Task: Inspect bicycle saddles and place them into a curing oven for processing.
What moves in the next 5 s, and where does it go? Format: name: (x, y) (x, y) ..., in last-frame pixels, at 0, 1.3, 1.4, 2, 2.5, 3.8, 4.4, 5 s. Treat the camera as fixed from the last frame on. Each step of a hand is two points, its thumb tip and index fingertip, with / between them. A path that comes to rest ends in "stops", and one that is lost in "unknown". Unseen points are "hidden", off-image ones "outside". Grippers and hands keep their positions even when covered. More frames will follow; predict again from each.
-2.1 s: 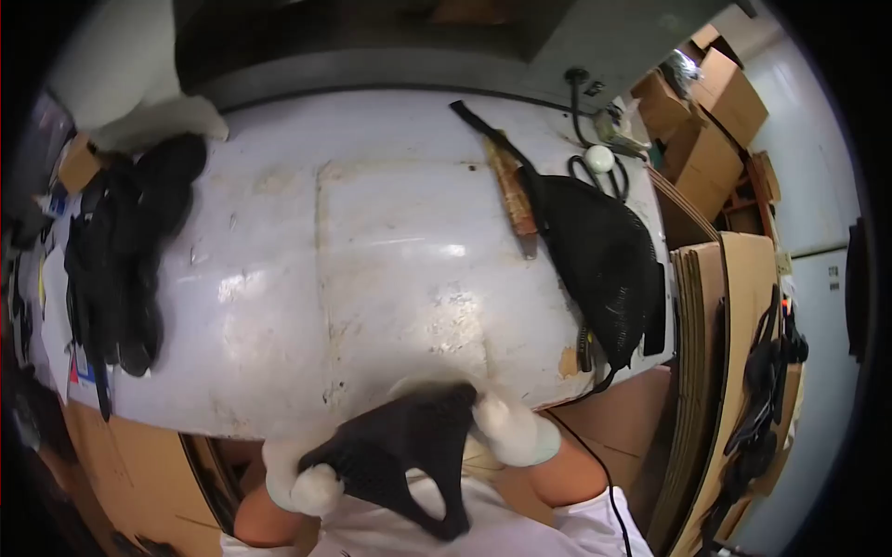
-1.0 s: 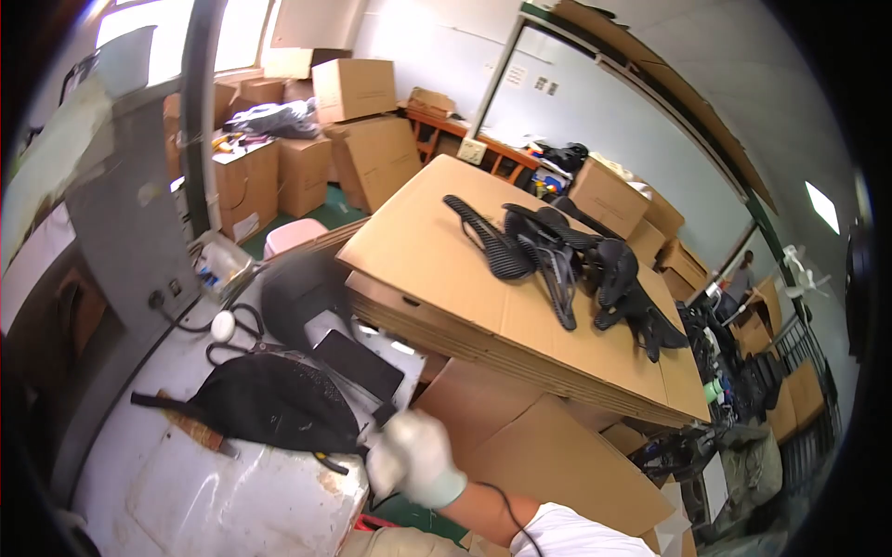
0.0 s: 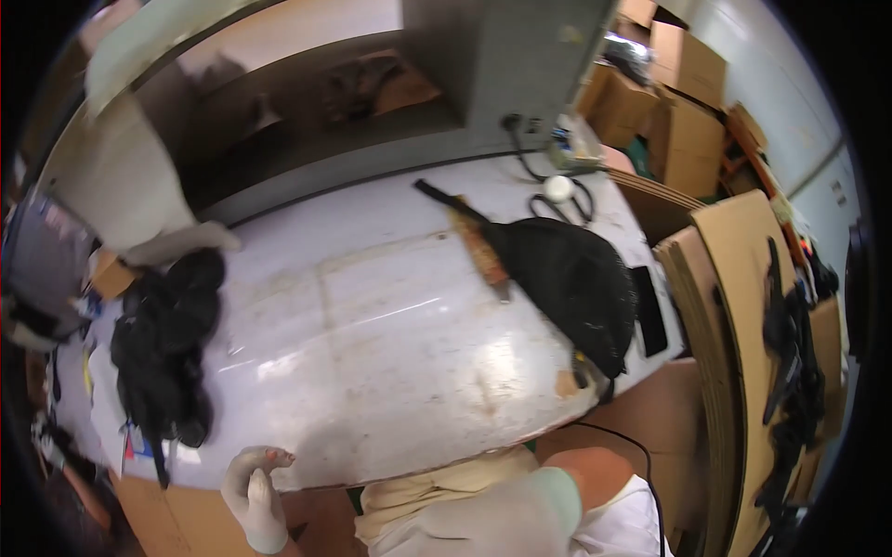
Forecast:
black honeycomb saddle pad: hidden (423, 342) (430, 339) (506, 279) (356, 70) hidden (351, 89) (351, 89)
black honeycomb saddle pad: (358, 89) (358, 89) (358, 89) (348, 167) (303, 365) stops
black saddle shell with rails: (262, 114) (262, 114) (262, 114) (262, 114) (262, 114) (416, 299) (438, 324) (473, 361)
black saddle shell with rails: hidden hidden hidden hidden hidden outside outside (281, 203)
left hand: (257, 473)/(271, 456) (344, 215)/(330, 194) (349, 177)/(336, 158) (331, 256)/(295, 203) (298, 453)/(256, 435) outside/(238, 550) outside (251, 221)/(264, 221)
right hand: outside (486, 392)/(475, 388) (496, 389)/(482, 384) (634, 296)/(597, 291) (423, 77)/(410, 83) (481, 326)/(475, 286) (502, 348)/(485, 324) (502, 401)/(501, 367)

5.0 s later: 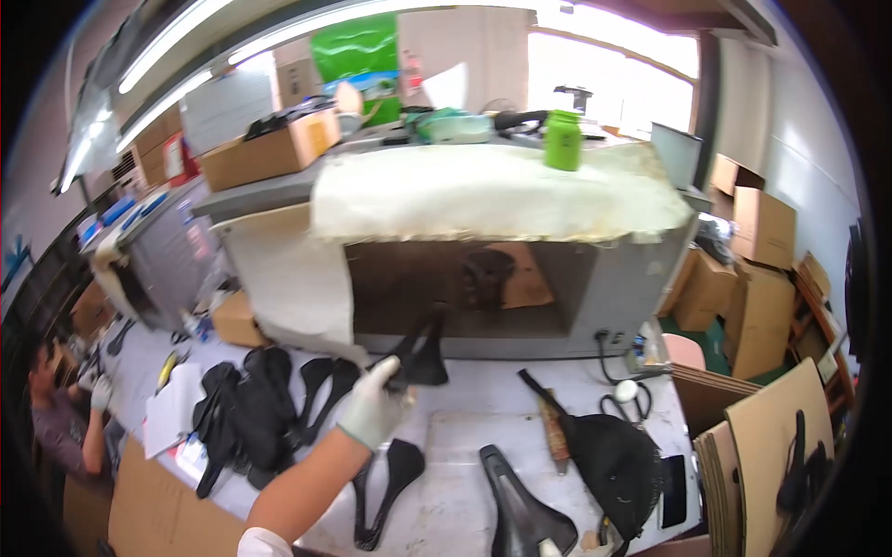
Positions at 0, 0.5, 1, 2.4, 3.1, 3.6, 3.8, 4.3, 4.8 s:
black honeycomb saddle pad: (383, 485) (383, 485) (383, 485) (450, 526) (448, 535) (448, 540) (446, 542) outside outside
black saddle shell with rails: (524, 511) (517, 502) (498, 483) (440, 536) (445, 537) (446, 543) (444, 541) outside outside
black saddle shell with rails: (417, 354) (423, 277) (423, 277) (423, 277) (423, 277) hidden hidden hidden hidden
left hand: (391, 359)/(400, 362) (436, 301)/(445, 302) (508, 289)/(489, 272) outside/(424, 513) (434, 553)/(436, 512) outside/(436, 531) outside/(432, 523) (441, 545)/(452, 506) (443, 539)/(454, 506)
right hand: (535, 545)/(544, 521) (529, 554)/(528, 541) outside/(527, 542) (462, 555)/(469, 520) outside/(473, 524) outside/(468, 527) outside/(467, 534) outside/(468, 530) outside

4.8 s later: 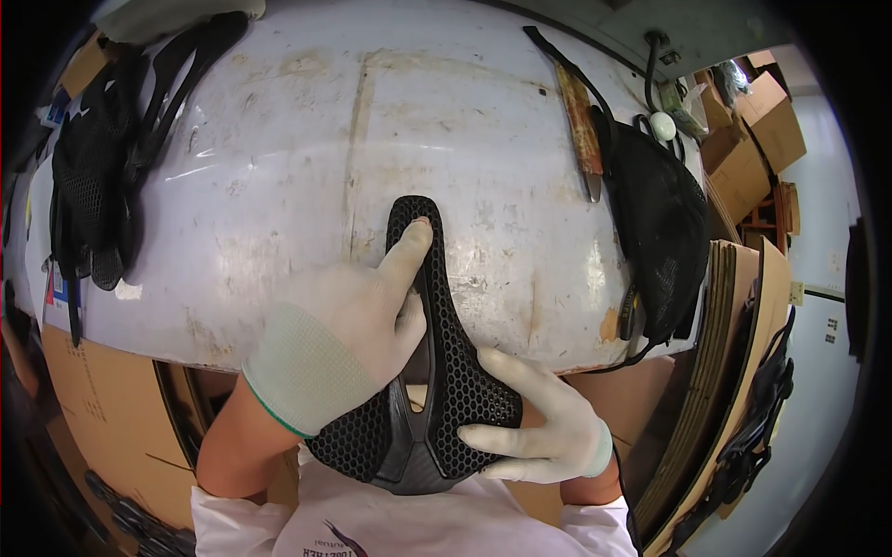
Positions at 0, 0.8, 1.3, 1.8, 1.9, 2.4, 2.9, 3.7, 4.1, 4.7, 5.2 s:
black honeycomb saddle pad: (439, 362) (446, 365) (442, 355) (409, 358) (406, 359) (407, 364) (409, 362) (401, 361) (401, 362) (404, 360) (405, 355)
black saddle shell with rails: (415, 383) (422, 380) (423, 378) (415, 369) (415, 369) (418, 367) (416, 366) stops
left hand: (399, 301)/(417, 230) (403, 303)/(416, 231) (401, 313)/(418, 235) (360, 473)/(375, 383) (359, 487)/(373, 405) (392, 503)/(376, 404) (402, 497)/(359, 370) (369, 495)/(361, 416) (377, 494)/(374, 423) (384, 493)/(374, 416) (385, 484)/(385, 413)
right hand: (482, 475)/(464, 435) (466, 495)/(453, 435) (472, 441)/(449, 422) (470, 451)/(451, 420) (470, 448)/(453, 414) (466, 445)/(453, 413) (473, 439)/(452, 414) (462, 445)/(450, 419) (468, 444)/(446, 414) stops

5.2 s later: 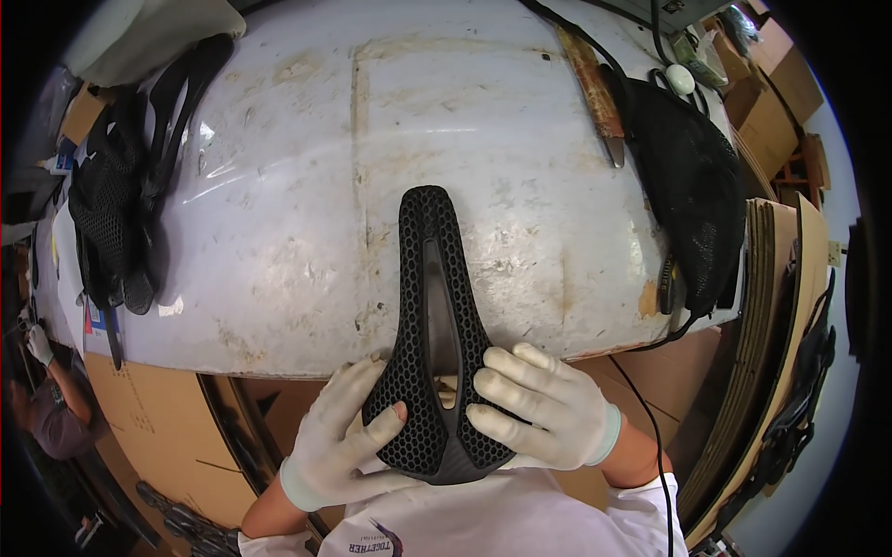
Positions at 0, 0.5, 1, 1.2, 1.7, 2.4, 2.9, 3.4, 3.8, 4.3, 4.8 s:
black honeycomb saddle pad: (432, 348) (431, 346) (434, 351) (429, 363) (451, 439) (440, 472) (416, 495) (403, 506) (394, 514) (390, 501) (329, 446)
black saddle shell with rails: (440, 355) (439, 353) (440, 359) (436, 370) (453, 452) (437, 453) (404, 450) (392, 452) (391, 454) (382, 447) (365, 442)
left hand: (421, 477)/(416, 408) (405, 436)/(429, 423) (409, 293)/(400, 252) (438, 330)/(420, 280) (456, 462)/(442, 380) (434, 483)/(435, 447) (425, 488)/(427, 450) (411, 481)/(406, 457) (408, 474)/(400, 469) (403, 475)/(391, 456) (398, 467)/(396, 470)
right hand: (504, 431)/(478, 407) (503, 432)/(478, 409) (501, 425)/(477, 409) (497, 431)/(472, 419) (465, 434)/(442, 389) (462, 508)/(470, 444) (418, 545)/(457, 482) (406, 538)/(452, 496) outside/(445, 499) (397, 547)/(439, 496) (409, 502)/(454, 473)

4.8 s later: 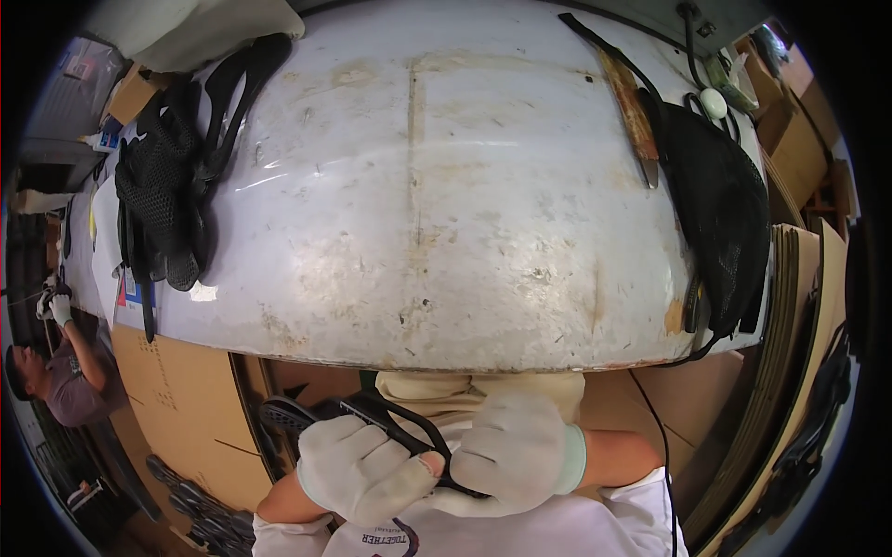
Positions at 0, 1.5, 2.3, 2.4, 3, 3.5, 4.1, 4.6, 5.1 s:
black honeycomb saddle pad: (362, 429) (410, 443) (448, 416) (445, 410) (432, 405) (428, 406) (430, 390) (438, 375) (439, 376)
black saddle shell with rails: (397, 429) (427, 416) (453, 366) (457, 359) (446, 354) (444, 350) (449, 343) (454, 329) (448, 335)
left hand: (425, 455)/(424, 457) (325, 468)/(363, 422) (432, 484)/(428, 410) (436, 468)/(429, 398) (381, 429)/(393, 395) (398, 425)/(383, 390) (416, 430)/(370, 365) (419, 401)/(395, 353) (404, 382)/(394, 351)
right hand: (431, 490)/(478, 466) (484, 458)/(518, 410) (482, 436)/(547, 393) (485, 430)/(552, 392) (477, 425)/(564, 397) (464, 423)/(555, 393) (465, 392)/(543, 358) (460, 399)/(545, 354) (468, 399)/(553, 351)

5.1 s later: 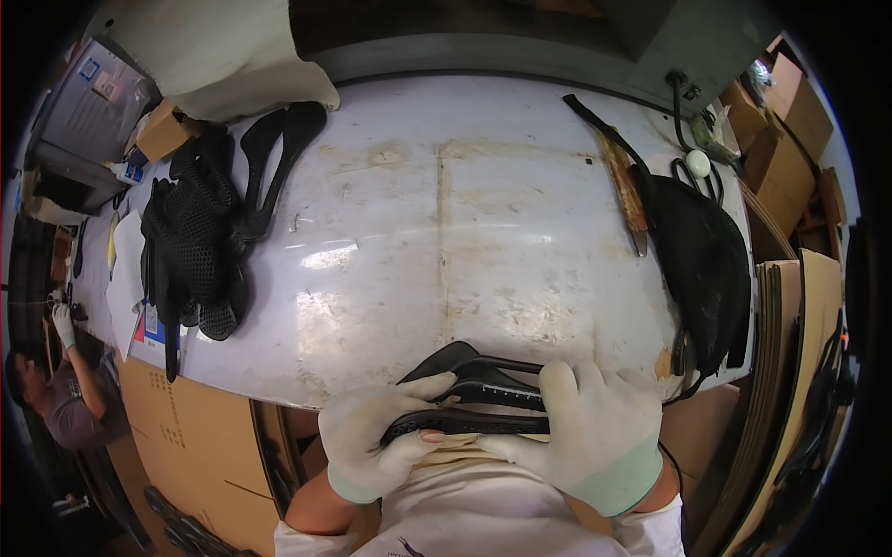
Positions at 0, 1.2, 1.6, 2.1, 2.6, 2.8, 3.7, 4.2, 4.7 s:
black honeycomb saddle pad: (467, 423) (491, 355) (464, 361) (447, 344) (433, 350) (436, 347) (463, 388) (482, 460) (470, 490)
black saddle shell with rails: (474, 390) (494, 364) (466, 379) (453, 365) (437, 366) (440, 361) (463, 395) (485, 461) (477, 471)
left hand: (441, 429)/(429, 404) (472, 459)/(417, 324) (476, 464)/(421, 325) (477, 457)/(397, 316) (519, 457)/(373, 335) (518, 437)/(374, 324) (452, 457)/(455, 403) (444, 502)/(476, 470) (447, 517)/(462, 482)
right hand: (490, 442)/(559, 399) (547, 398)/(548, 351) (532, 431)/(479, 390) (526, 437)/(488, 365) (520, 484)/(482, 371) (507, 481)/(491, 366) (546, 439)/(595, 350) (524, 486)/(526, 453) (509, 518)/(521, 481)

